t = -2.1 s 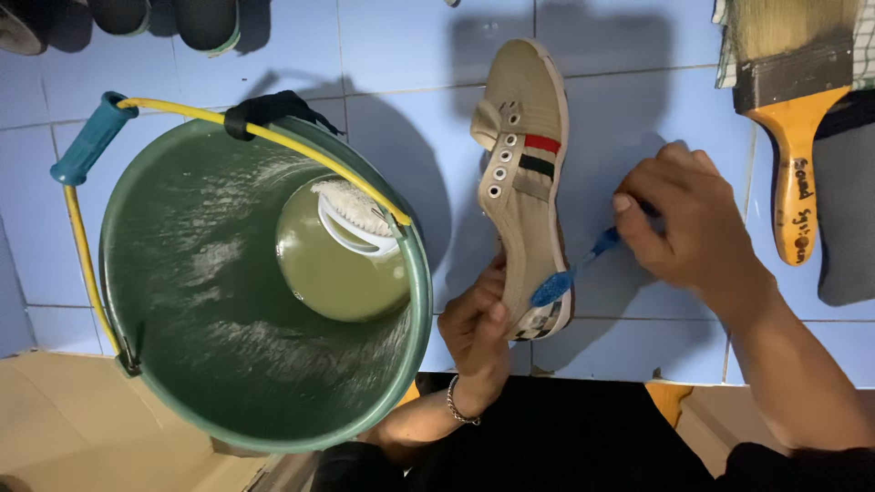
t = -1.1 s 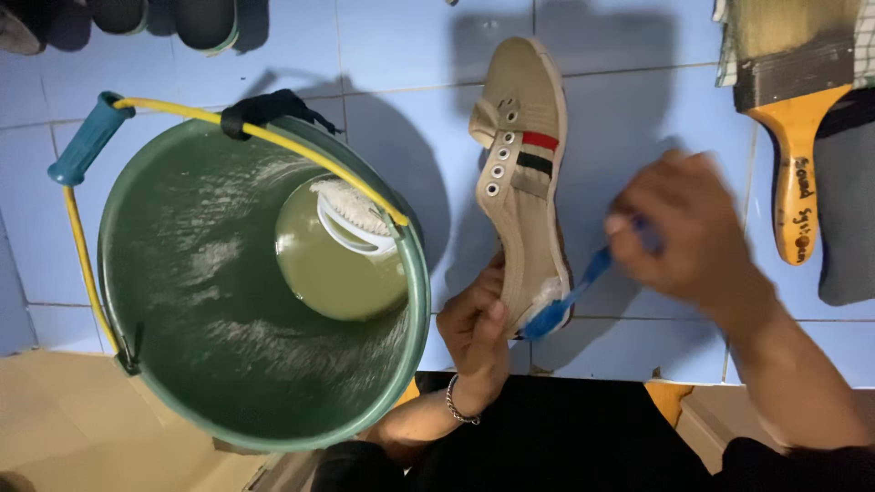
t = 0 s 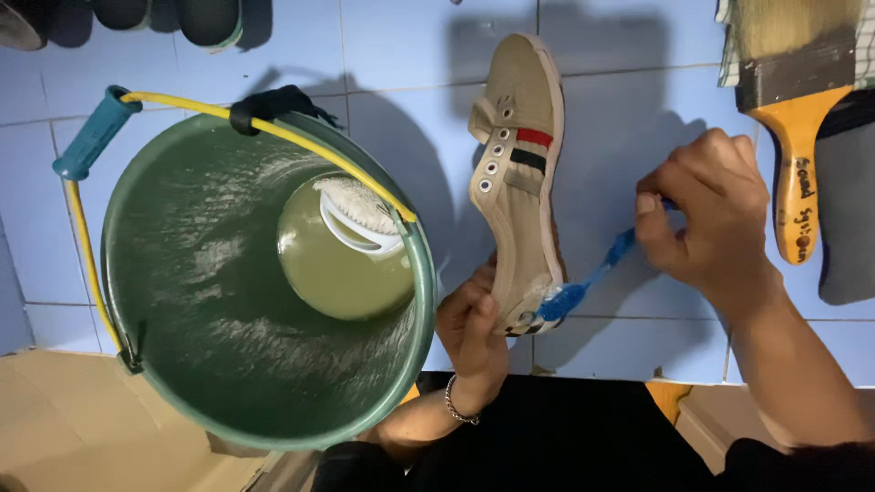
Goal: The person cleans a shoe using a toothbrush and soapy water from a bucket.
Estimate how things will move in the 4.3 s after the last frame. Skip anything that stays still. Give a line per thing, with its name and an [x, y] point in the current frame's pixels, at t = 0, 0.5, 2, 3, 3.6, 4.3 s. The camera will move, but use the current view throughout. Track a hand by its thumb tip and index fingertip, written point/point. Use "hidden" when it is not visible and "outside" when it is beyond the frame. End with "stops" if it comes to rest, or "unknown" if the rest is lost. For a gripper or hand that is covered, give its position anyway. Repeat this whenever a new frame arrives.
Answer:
beige canvas sneaker with red and black stripes: [522, 189] [526, 188] [522, 185] [525, 183] [529, 180] [540, 180]
blue toothbrush: [606, 261] [589, 288] [598, 276] [590, 290] [596, 286] [603, 284]
left hand: [487, 300]/[489, 324] [494, 301]/[498, 322] [487, 296]/[496, 319] [497, 295]/[510, 304] [507, 293]/[527, 293] [527, 291]/[531, 315]
right hand: [653, 184]/[651, 205] [607, 222]/[617, 227] [630, 209]/[628, 217] [623, 225]/[628, 227] [642, 221]/[639, 223] [653, 223]/[657, 225]

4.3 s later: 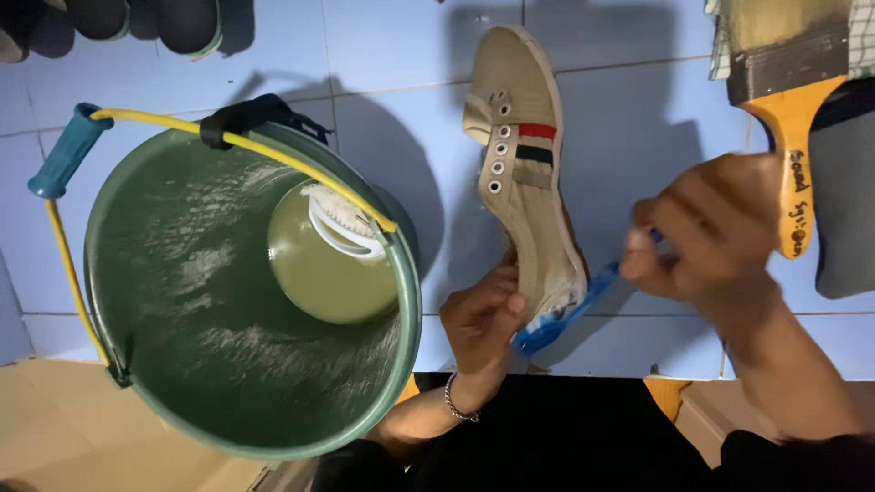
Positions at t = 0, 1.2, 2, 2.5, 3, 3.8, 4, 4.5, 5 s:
blue toothbrush: [595, 287] [594, 275] [588, 282] [602, 268] [596, 276] [608, 257] [596, 269] [609, 240] [598, 247]
left hand: [518, 295]/[523, 318] [509, 293]/[513, 325] [511, 294]/[518, 315] [509, 291]/[508, 322] [510, 293]/[516, 315] [499, 292]/[512, 309] [503, 291]/[509, 316] [494, 295]/[503, 313] [491, 293]/[493, 322]
right hand: [643, 225]/[648, 226] [633, 204]/[634, 210] [613, 214]/[626, 220] [645, 193]/[645, 206] [627, 207]/[634, 210] [652, 181]/[652, 198] [622, 197]/[623, 207] [635, 174]/[640, 198] [612, 187]/[614, 205]

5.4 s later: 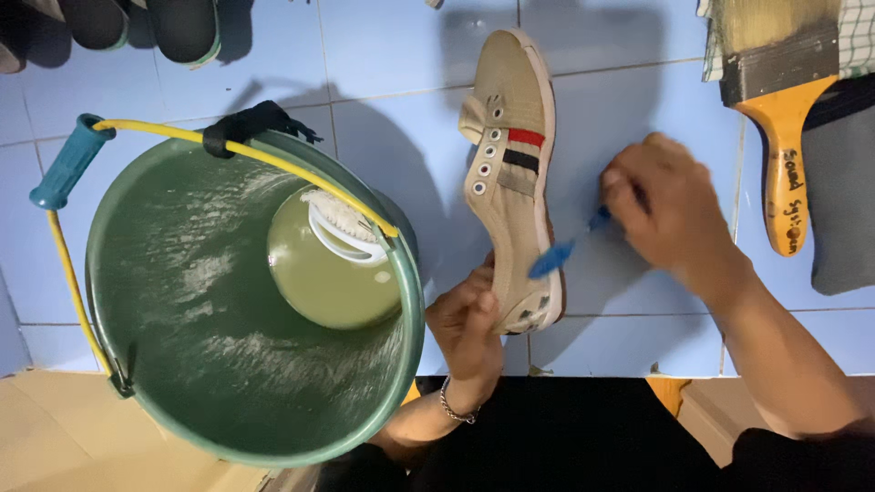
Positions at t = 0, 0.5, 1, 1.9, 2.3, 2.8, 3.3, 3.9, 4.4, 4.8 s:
beige canvas sneaker with red and black stripes: [515, 183] [520, 184] [551, 185] [560, 184] [557, 184] [565, 208] [572, 205] [563, 202] stops
blue toothbrush: [593, 224] [601, 193] [565, 191] [570, 189] [582, 187] [697, 251] [656, 262] [646, 264] stops
left hand: [489, 296]/[499, 314] [501, 298]/[501, 319] [595, 315]/[571, 320] [581, 330]/[573, 291] [582, 341]/[549, 321] [541, 296]/[517, 300] [535, 284]/[521, 291] [532, 304]/[528, 319] [544, 306]/[529, 320] [539, 303]/[523, 319]
right hand: [613, 175]/[617, 191] [643, 152]/[627, 185] [603, 190]/[610, 194] [617, 189]/[614, 195] [637, 188]/[623, 197] [783, 186]/[703, 214] [740, 215]/[700, 211] [706, 198]/[675, 219] [703, 192]/[677, 218] [717, 191]/[677, 214]

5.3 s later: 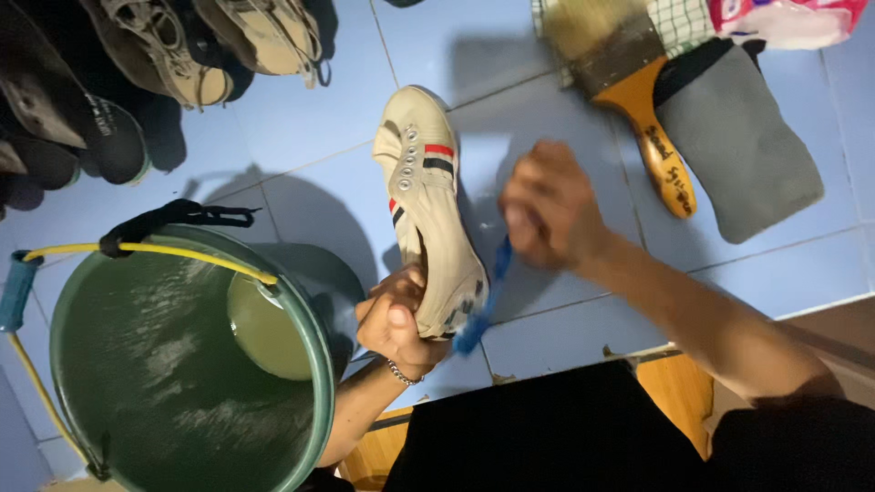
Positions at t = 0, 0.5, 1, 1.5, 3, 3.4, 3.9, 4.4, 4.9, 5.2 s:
beige canvas sneaker with red and black stripes: [432, 212] [433, 213] [426, 205] [424, 200] [418, 202] [418, 204] [417, 205] [415, 206] stops
blue toothbrush: [496, 273] [495, 289] [521, 241] [515, 277] [499, 267] [514, 239] [486, 279] [510, 237] [493, 266] [496, 258]
left hand: [401, 315]/[424, 320] [404, 320]/[434, 329] [403, 320]/[427, 324] [404, 316]/[434, 324] [407, 317]/[437, 317] [407, 322]/[437, 319] [408, 322]/[435, 319] [396, 325]/[430, 319] [372, 327]/[419, 319] [370, 330]/[416, 320]
right hand: [511, 208]/[515, 218] [507, 227]/[514, 231] [532, 187]/[531, 195] [529, 226]/[534, 221] [515, 207]/[526, 210] [521, 180]/[522, 191] [498, 208]/[504, 215] [514, 179]/[520, 191] [495, 200]/[497, 210] [495, 192]/[498, 201]

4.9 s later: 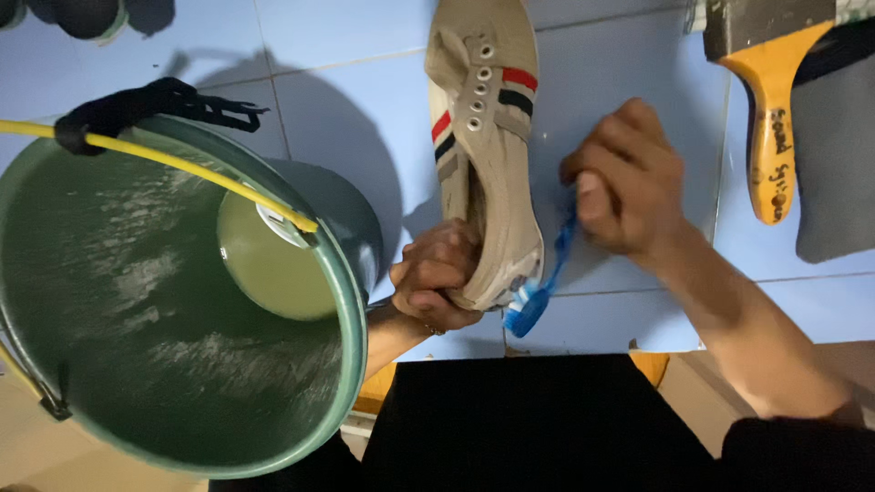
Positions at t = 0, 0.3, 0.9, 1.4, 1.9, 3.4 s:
blue toothbrush: [562, 243] [568, 234] [585, 194] [563, 238] [591, 210] [588, 223]
left hand: [417, 294]/[464, 288] [413, 297]/[460, 289] [408, 296]/[452, 287] [413, 304]/[460, 290] [440, 294]/[471, 287] [484, 295]/[493, 290]
right hand: [595, 166]/[578, 176] [598, 156]/[581, 164] [620, 121]/[597, 143] [583, 163]/[571, 177] [627, 144]/[606, 156] [621, 140]/[608, 160]

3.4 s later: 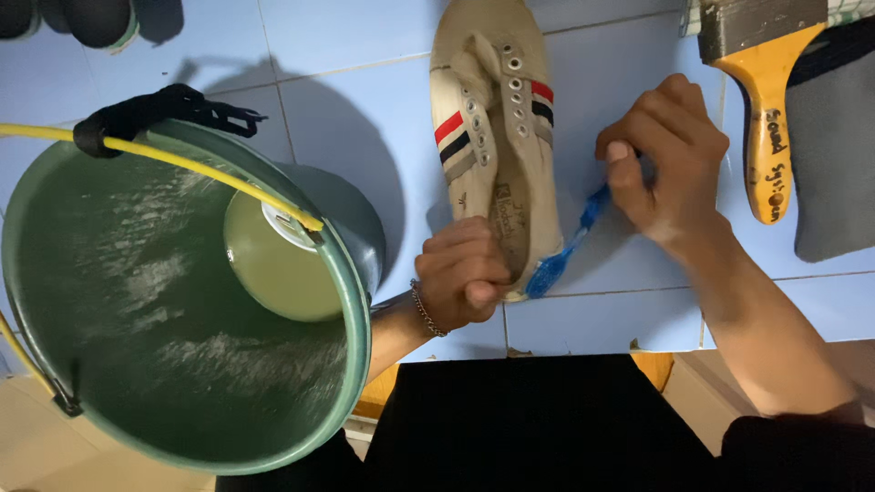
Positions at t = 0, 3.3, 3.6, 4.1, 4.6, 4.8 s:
beige canvas sneaker with red and black stripes: [496, 148] [496, 81] stops
blue toothbrush: [587, 221] hidden hidden [308, 317] [276, 339] [302, 347]
green bucket with yellow handle: [191, 295] [169, 317] [323, 272] [187, 334] [219, 342] [232, 331]
left hand: [484, 291]/[493, 287] outside/[318, 454] [390, 488]/[382, 444] [297, 491]/[321, 452] [286, 483]/[310, 436] [277, 468]/[306, 429]
right hand: [618, 139]/[607, 159] [378, 241]/[300, 247] [366, 242]/[302, 234] [348, 314]/[330, 291] [392, 300]/[346, 306] [354, 305]/[351, 298]

